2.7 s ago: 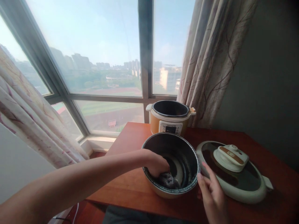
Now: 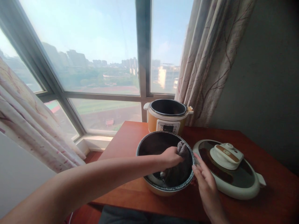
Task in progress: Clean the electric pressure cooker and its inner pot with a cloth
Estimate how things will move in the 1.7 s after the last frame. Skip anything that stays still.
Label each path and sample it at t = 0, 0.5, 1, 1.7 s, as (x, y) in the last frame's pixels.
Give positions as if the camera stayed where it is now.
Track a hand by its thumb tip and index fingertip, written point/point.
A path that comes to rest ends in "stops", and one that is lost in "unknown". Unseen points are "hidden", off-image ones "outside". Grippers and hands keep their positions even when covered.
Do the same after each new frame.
gold inner pot with black lining: (165, 163) (174, 167) (173, 165) (171, 165)
gray fluffy cloth: (178, 156) (173, 152) (168, 148) (162, 171)
right hand: (193, 164)/(194, 154) (199, 154)/(199, 146) (199, 154)/(196, 147) (199, 155)/(196, 150)

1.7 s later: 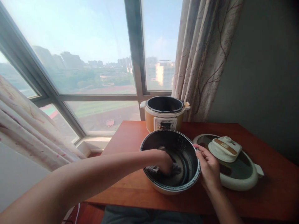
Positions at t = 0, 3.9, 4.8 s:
gold inner pot with black lining: (170, 162) (170, 161) (157, 155)
gray fluffy cloth: (161, 168) (172, 174) (195, 158)
left hand: (165, 177)/(163, 176) (165, 174)/(165, 173) (210, 168)/(215, 156)
right hand: (196, 150)/(194, 145) (193, 153)/(193, 144) (212, 146)/(202, 148)

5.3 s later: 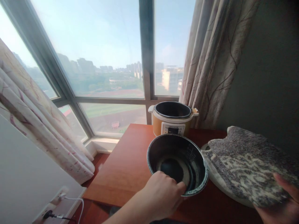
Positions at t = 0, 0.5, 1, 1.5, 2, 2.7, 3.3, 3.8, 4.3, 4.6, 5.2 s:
gold inner pot with black lining: (177, 166) (157, 162) (155, 154) (158, 149) (157, 152) (161, 157) (153, 148) (153, 152) (160, 164) (157, 163) (152, 147)
gray fluffy cloth: (222, 166) (238, 168) (217, 164) (190, 159) (163, 153) (158, 128) (167, 161) (168, 151) (160, 137) (160, 142) (165, 153)
left hand: (185, 205)/(178, 197) (162, 198)/(170, 193) (153, 178)/(157, 178) (164, 174)/(169, 171) (162, 173)/(168, 172) (163, 183)/(164, 193) (160, 173)/(163, 174) (164, 183)/(170, 188) (169, 196)/(175, 198) (171, 189)/(174, 197) (160, 169)/(162, 165)

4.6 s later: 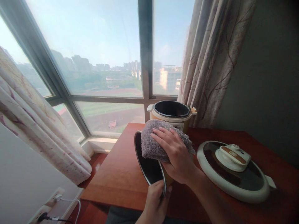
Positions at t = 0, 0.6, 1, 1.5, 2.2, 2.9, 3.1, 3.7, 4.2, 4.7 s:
gold inner pot with black lining: (157, 163) (153, 147) (153, 148) (151, 143) (155, 158) (160, 164) (160, 164) (155, 147) (154, 143) (161, 163)
gray fluffy cloth: (161, 142) (166, 153) (159, 137) (160, 152) (167, 144) (163, 134) (165, 136) (167, 155) (166, 162) (167, 139)
left hand: (172, 189)/(174, 196) (161, 169)/(162, 164) (150, 171)/(156, 164) (149, 162)/(153, 165) (163, 184)/(170, 192) (170, 205)/(174, 184) (171, 205)/(176, 185) (159, 175)/(163, 177) (154, 151)/(161, 153) (171, 197)/(174, 185)
right hand: (162, 155)/(150, 135) (166, 172)/(160, 154) (157, 150)/(150, 134) (155, 172)/(151, 153) (160, 153)/(155, 135) (157, 133)/(150, 127) (159, 138)/(154, 127) (163, 177)/(161, 156) (161, 183)/(162, 164) (157, 139)/(152, 130)

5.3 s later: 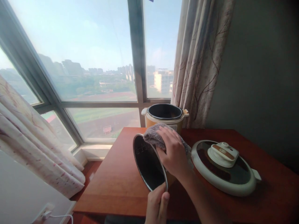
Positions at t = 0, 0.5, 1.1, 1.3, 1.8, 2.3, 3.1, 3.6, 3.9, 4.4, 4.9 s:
gold inner pot with black lining: (157, 163) (157, 164) (153, 156) (152, 154) (150, 147) (156, 153) (148, 150) (144, 142) (146, 146) (152, 157) (150, 155)
gray fluffy cloth: (163, 138) (165, 140) (165, 145) (167, 150) (164, 157) (168, 161) (154, 135) (156, 157) (162, 153) (156, 142) (156, 138)
left hand: (169, 194)/(174, 183) (172, 194)/(177, 184) (167, 187)/(171, 178) (163, 184)/(169, 180) (150, 159)/(157, 160) (151, 147)/(157, 144) (150, 169)/(155, 162) (142, 143)/(147, 141) (147, 156)/(151, 162) (155, 183)/(162, 180) (152, 183)/(158, 187)
right hand: (159, 145)/(155, 132) (165, 154)/(158, 137) (168, 167)/(159, 145) (166, 173)/(161, 152) (162, 182)/(159, 163) (162, 185)/(163, 164) (152, 147)/(147, 131) (151, 176)/(151, 159) (158, 168)/(154, 151) (149, 136)/(143, 129) (148, 143)/(145, 129)

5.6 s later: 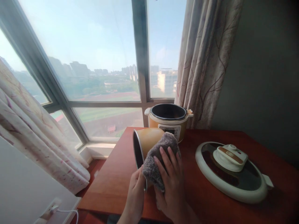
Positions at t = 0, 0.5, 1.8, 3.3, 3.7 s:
gold inner pot with black lining: (152, 151) (150, 152) (150, 151) (149, 151) (132, 155)
gray fluffy cloth: (162, 159) (158, 147) (157, 137) (158, 152) (151, 161)
left hand: (147, 168)/(151, 175) (150, 181)/(155, 179) (154, 172)/(161, 168) (147, 163)/(149, 161) (119, 160)/(124, 149)
right hand: (157, 180)/(154, 158) (152, 141)/(150, 129) (148, 141)/(144, 130) (150, 172)/(144, 156) (146, 183)/(141, 169)

